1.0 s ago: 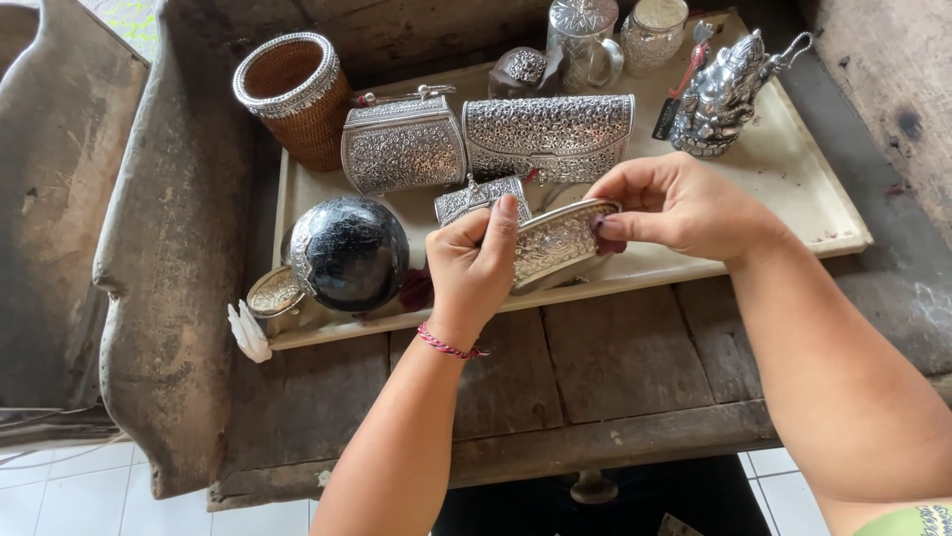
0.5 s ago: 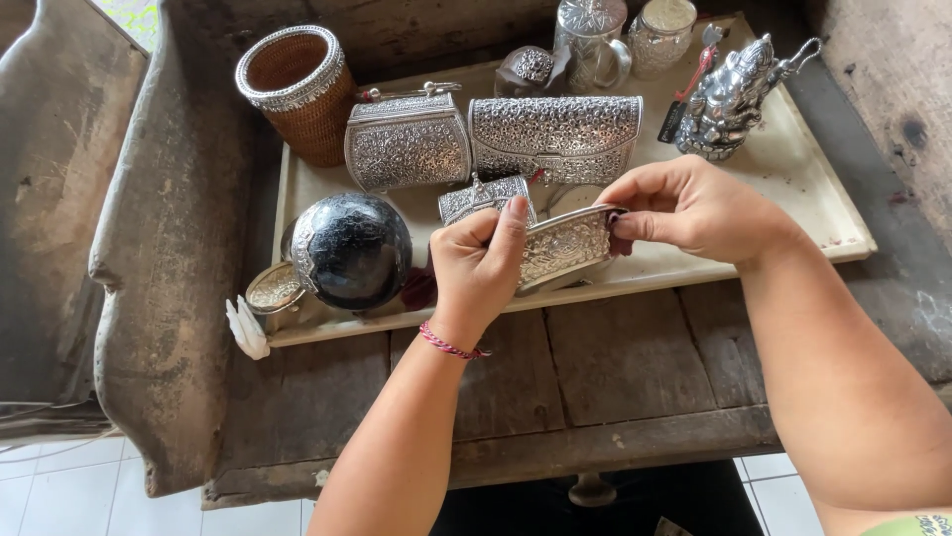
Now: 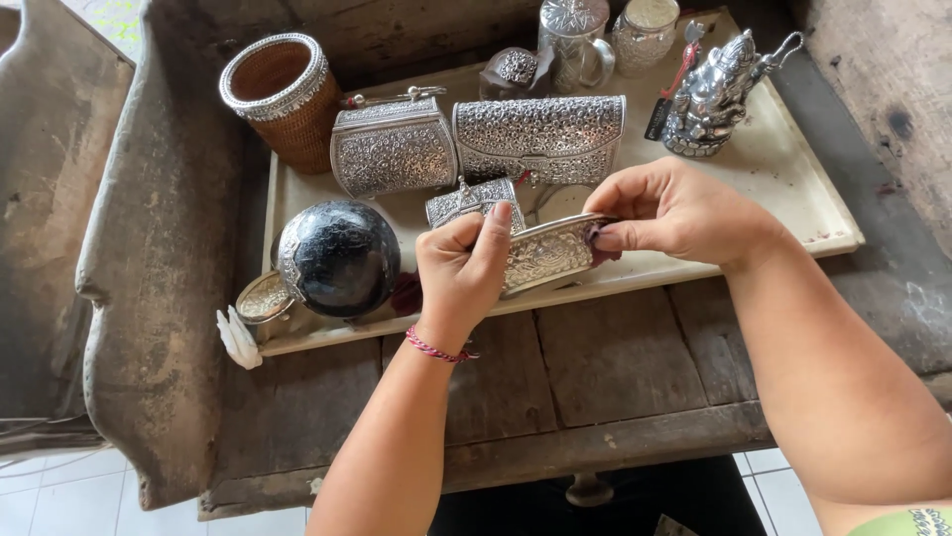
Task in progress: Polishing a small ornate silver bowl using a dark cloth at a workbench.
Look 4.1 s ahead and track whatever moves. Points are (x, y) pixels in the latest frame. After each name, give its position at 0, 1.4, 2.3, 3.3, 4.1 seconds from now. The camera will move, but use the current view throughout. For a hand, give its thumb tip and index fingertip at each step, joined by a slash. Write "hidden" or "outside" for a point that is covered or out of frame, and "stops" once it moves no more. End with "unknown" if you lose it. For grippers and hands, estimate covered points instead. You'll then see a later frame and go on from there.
dark maroon polishing cloth: (601, 243) (572, 252) (555, 257) (564, 253) (589, 246)
right hand: (587, 245)/(578, 226) (564, 252)/(570, 220) (548, 256)/(565, 241) (563, 262)/(567, 216) (566, 257)/(569, 230)

